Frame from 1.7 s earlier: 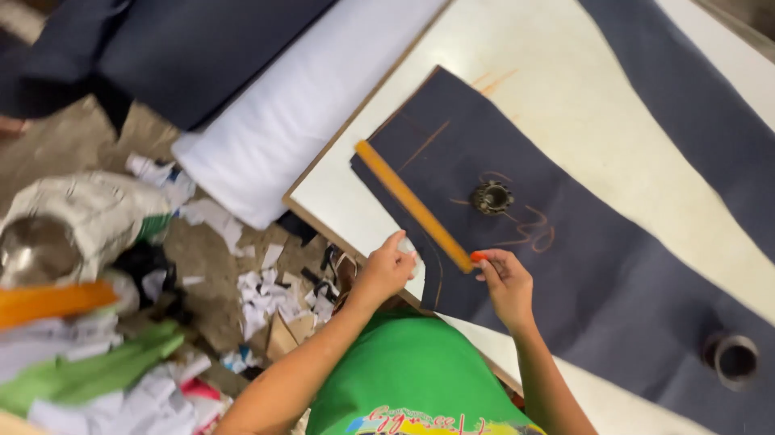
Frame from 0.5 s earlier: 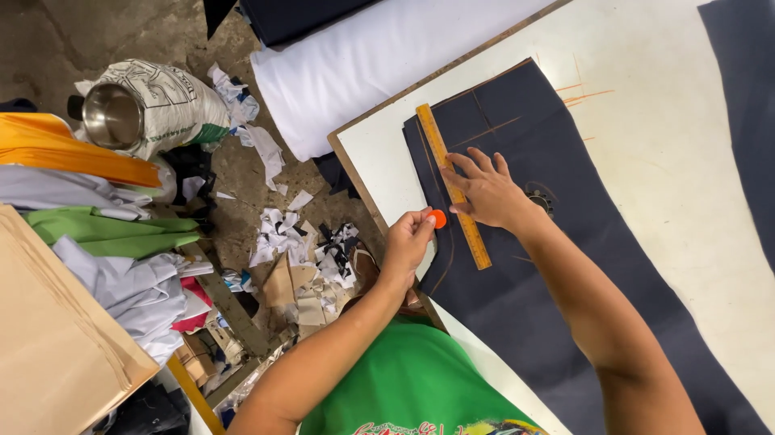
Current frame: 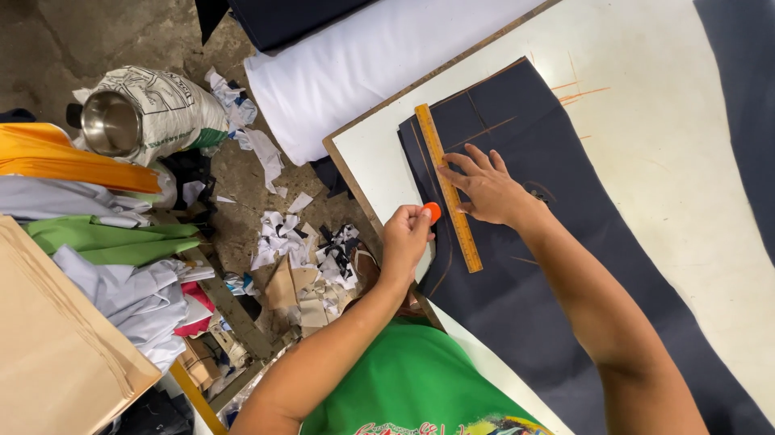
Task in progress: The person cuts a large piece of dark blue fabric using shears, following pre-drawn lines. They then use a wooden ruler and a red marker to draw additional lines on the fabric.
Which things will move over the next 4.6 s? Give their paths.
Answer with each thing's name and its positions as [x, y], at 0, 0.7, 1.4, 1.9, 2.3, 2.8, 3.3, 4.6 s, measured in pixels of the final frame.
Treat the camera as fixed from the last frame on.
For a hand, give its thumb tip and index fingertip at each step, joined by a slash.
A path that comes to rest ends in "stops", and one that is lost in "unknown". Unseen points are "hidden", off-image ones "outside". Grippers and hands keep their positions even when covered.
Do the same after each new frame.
wooden ruler: [449, 188] [447, 189] [446, 188] [448, 193] [446, 188] [447, 190] [445, 186] [440, 169]
round red marking chalk: [431, 213] [428, 207] [444, 201] [440, 186] [431, 178] hidden hidden hidden
navy trouser panel marked S-30: [563, 314] [563, 314] [563, 314] [563, 314] [567, 312] [565, 312] [559, 301] [533, 214]
left hand: [426, 211]/[427, 214] [423, 207]/[424, 210] [440, 201]/[438, 205] [436, 187]/[433, 190] [424, 179]/[424, 178] [429, 199]/[429, 205] [427, 200]/[429, 208] [416, 163]/[418, 173]
right hand: [457, 210]/[440, 173] [454, 210]/[439, 171] [454, 211]/[438, 171] [455, 210]/[436, 170] [454, 210]/[437, 172] [454, 211]/[438, 173] [453, 210]/[436, 172] [452, 196]/[430, 157]

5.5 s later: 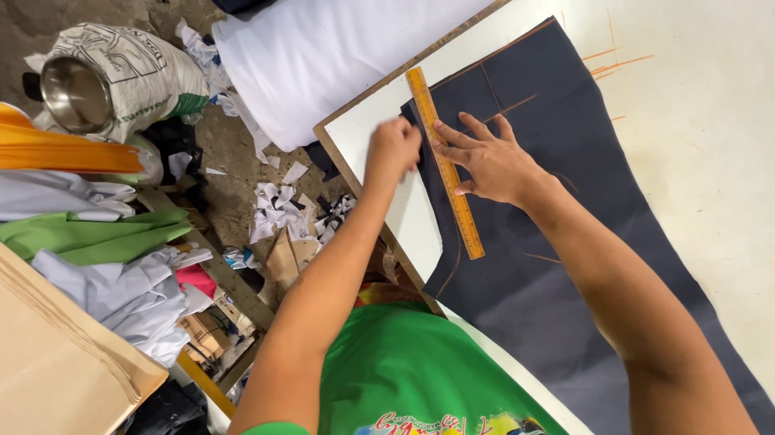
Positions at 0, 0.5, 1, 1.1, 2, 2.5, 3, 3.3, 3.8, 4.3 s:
wooden ruler: [446, 163] [455, 180] [456, 184] [457, 184] [468, 209] [473, 218] [485, 232] [485, 234] [486, 235] [461, 215]
round red marking chalk: hidden hidden hidden hidden hidden hidden hidden hidden [396, 292] [369, 251]
navy trouser panel marked S-30: [569, 302] [578, 310] [585, 319] [583, 319] [644, 324] [639, 332] [634, 346] [633, 348] [618, 337] [618, 337]
left hand: [420, 136]/[419, 150] [437, 196]/[436, 206] [448, 217]/[445, 230] [447, 226]/[446, 236] [451, 245]/[448, 256] [452, 256]/[443, 266] [447, 268]/[435, 275] [440, 276]/[426, 284] [390, 299]/[386, 296] [361, 255]/[359, 263]
right hand: [458, 194]/[435, 149] [468, 219]/[451, 177] [472, 236]/[454, 184] [471, 237]/[455, 185] [471, 274]/[467, 211] [464, 284]/[475, 221] [456, 286]/[487, 230] [453, 288]/[488, 233] [453, 290]/[481, 243] [451, 296]/[454, 290]

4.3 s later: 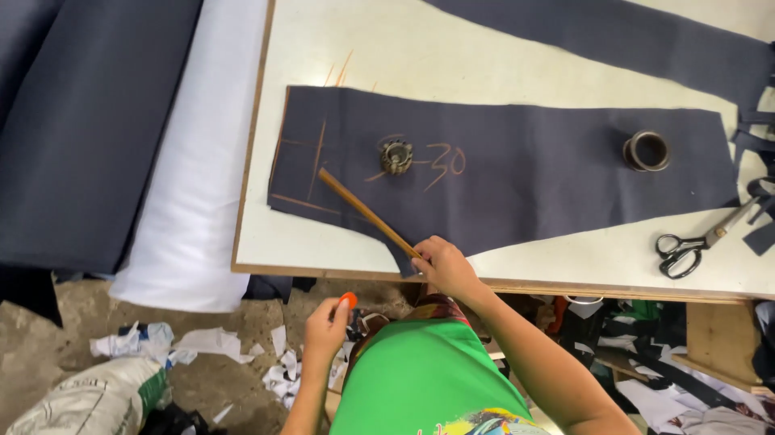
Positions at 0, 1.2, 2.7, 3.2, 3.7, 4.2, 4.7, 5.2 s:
wooden ruler: [372, 216] [542, 72] stops
round red marking chalk: [349, 300] [457, 85] [479, 75] stops
metal gear weight: [396, 156] [396, 156] [436, 84] [451, 63] stops
navy trouser panel marked S-30: [509, 173] [509, 173] [509, 173] [509, 173] [509, 173] [509, 173] [502, 169] [462, 155]
left hand: [342, 304]/[349, 311] [467, 76]/[457, 83] [443, 97]/[429, 67] [426, 109]/[400, 80] [336, 176]/[302, 165] [325, 173]/[311, 164] [322, 173]/[297, 156] [459, 177]/[461, 176]
right hand: [418, 259]/[416, 255] [637, 86]/[645, 70] [603, 142]/[639, 122] [602, 144]/[631, 129] [600, 146]/[629, 130] [603, 149]/[630, 132] [507, 226]/[523, 196] [497, 212]/[490, 191]

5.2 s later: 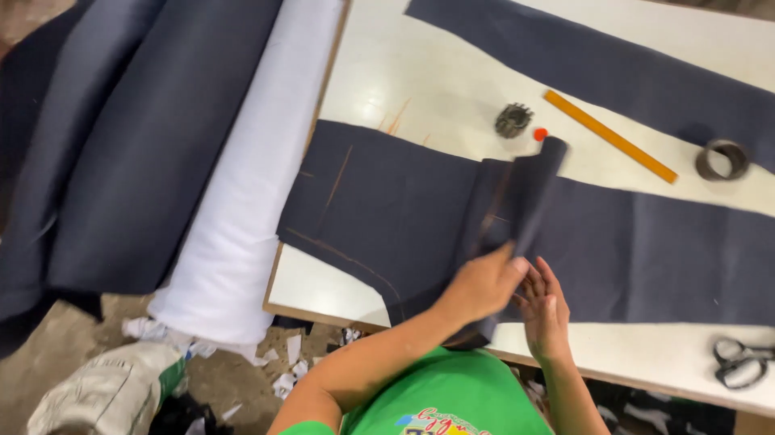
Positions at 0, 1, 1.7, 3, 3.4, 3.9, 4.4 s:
navy trouser panel marked S-30: [515, 217] [600, 263] [653, 260] [725, 104] [631, 110] stops
left hand: [516, 262]/[516, 254] [471, 273]/[473, 263] [625, 240]/[620, 239] [717, 91]/[704, 89] [585, 156]/[560, 141] [386, 256]/[381, 243] [300, 194]/[296, 181]
right hand: [549, 296]/[542, 265] [643, 287]/[671, 277] [726, 296]/[744, 279] outside outside [588, 173]/[592, 150] [553, 144]/[554, 138]

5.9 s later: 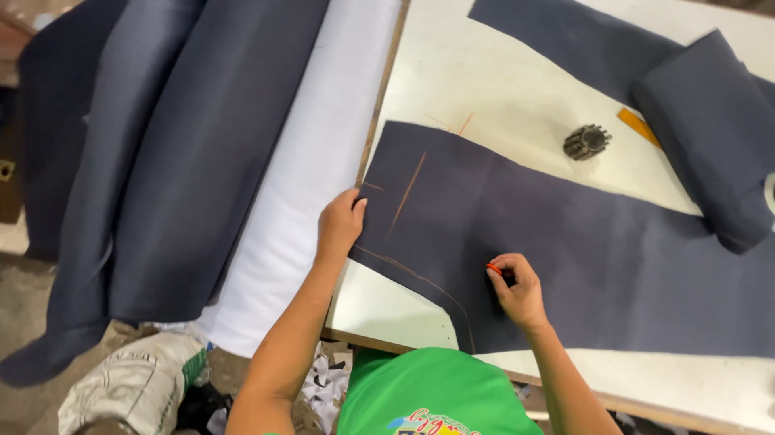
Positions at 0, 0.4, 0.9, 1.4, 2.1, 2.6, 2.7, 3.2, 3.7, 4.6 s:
wooden ruler: [638, 126] [638, 126] [638, 126] [677, 182] [578, 175] [315, 207] [315, 207] [346, 199] [391, 228] [391, 228]
round red marking chalk: [494, 268] [498, 255] hidden hidden hidden [418, 292] [419, 289] [421, 270] [438, 237] [469, 175]
left hand: [365, 200]/[358, 195] [419, 260]/[422, 231] [423, 257]/[426, 231] [424, 257]/[427, 233] [418, 260]/[418, 237] [363, 278]/[369, 263] [366, 268]/[373, 253] [318, 225]/[313, 219] [356, 235]/[356, 216] [361, 234]/[354, 215]
right hand: [488, 269]/[496, 268] [492, 258]/[498, 259] [649, 139]/[642, 138] [633, 143]/[644, 145] [568, 223]/[564, 207] [403, 293]/[402, 275] [401, 275]/[393, 270] [414, 268]/[414, 257] [430, 253]/[419, 245] [441, 182]/[445, 169]

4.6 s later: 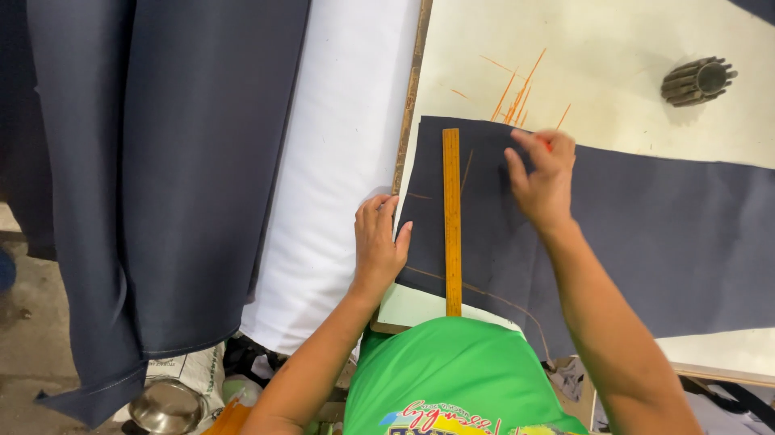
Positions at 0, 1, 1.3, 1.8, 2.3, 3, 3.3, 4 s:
round red marking chalk: [545, 145] [537, 127] [539, 123] [541, 119] [548, 124] [529, 283] [537, 283] [536, 287]
navy trouser panel with chalk lines: [618, 242] [644, 244] [646, 241] [652, 239] [657, 233] [623, 230] [635, 236] [643, 239]
left hand: [409, 222]/[399, 201] [418, 247]/[421, 209] [423, 259]/[426, 220] [413, 285]/[391, 226] [410, 284]/[389, 224] [402, 268]/[373, 209] [403, 266]/[375, 207] [420, 219]/[391, 188]
right hand: [506, 154]/[512, 138] [502, 139]/[504, 135] [504, 138]/[507, 135] [507, 134]/[511, 136] [508, 147]/[520, 132] [490, 303]/[498, 269] [500, 308]/[508, 272] [501, 307]/[508, 275]

